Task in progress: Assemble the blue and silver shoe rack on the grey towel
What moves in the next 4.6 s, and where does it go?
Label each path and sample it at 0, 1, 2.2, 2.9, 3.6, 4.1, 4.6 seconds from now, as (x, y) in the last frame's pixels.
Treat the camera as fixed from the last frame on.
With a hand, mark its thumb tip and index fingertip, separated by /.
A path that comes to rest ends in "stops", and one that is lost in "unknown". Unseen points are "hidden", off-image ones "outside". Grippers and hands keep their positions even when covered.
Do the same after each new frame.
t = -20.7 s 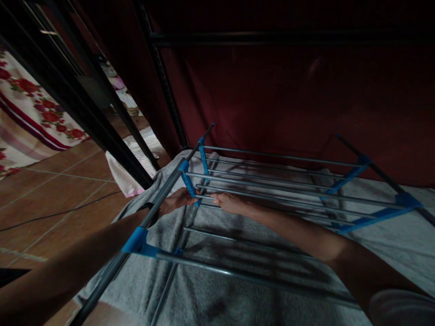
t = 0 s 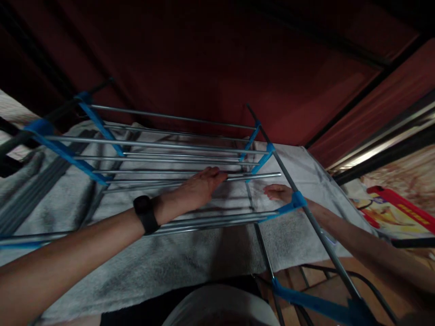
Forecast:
blue and silver shoe rack: (187, 186) (180, 197) (186, 189) (188, 189) (190, 189) (194, 190) (171, 203)
silver metal rod: (190, 184) (192, 215) (172, 216) (173, 216) (175, 216) (179, 212) (182, 210)
left hand: (208, 186)/(227, 180) (244, 236)/(260, 217) (225, 215)/(241, 203) (226, 215)/(241, 203) (232, 214)/(242, 208) (236, 212)/(242, 209) (234, 227)/(241, 199)
right hand: (267, 194)/(265, 191) (288, 198)/(281, 195) (298, 193)/(286, 193) (299, 193)/(284, 192) stops

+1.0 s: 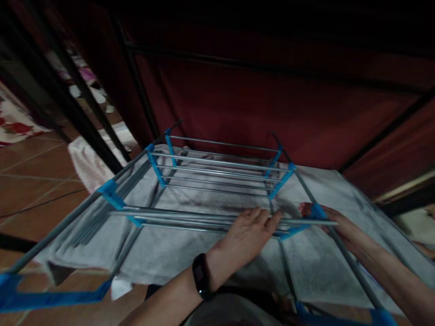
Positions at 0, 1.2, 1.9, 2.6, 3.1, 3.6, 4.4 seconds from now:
blue and silver shoe rack: (216, 197) (222, 189) (224, 189) (226, 190) (228, 190) (213, 196) (215, 193)
silver metal rod: (221, 218) (208, 215) (209, 215) stops
left hand: (265, 228)/(280, 215) (250, 214)/(263, 207) (251, 213)/(264, 207) (256, 212)/(265, 211) (259, 212)/(265, 213) (258, 220)/(263, 199) (123, 181)/(129, 189)
right hand: (310, 209)/(303, 207) (317, 204)/(306, 203) stops

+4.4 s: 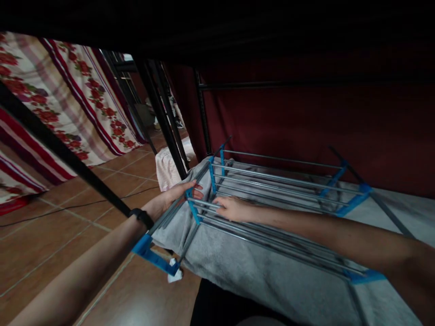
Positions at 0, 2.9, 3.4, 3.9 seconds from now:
blue and silver shoe rack: (265, 204) (269, 205) (272, 206) (283, 193)
right hand: (218, 210)/(213, 207) (350, 176)/(351, 168) (380, 196)/(380, 196) (385, 186)/(395, 187)

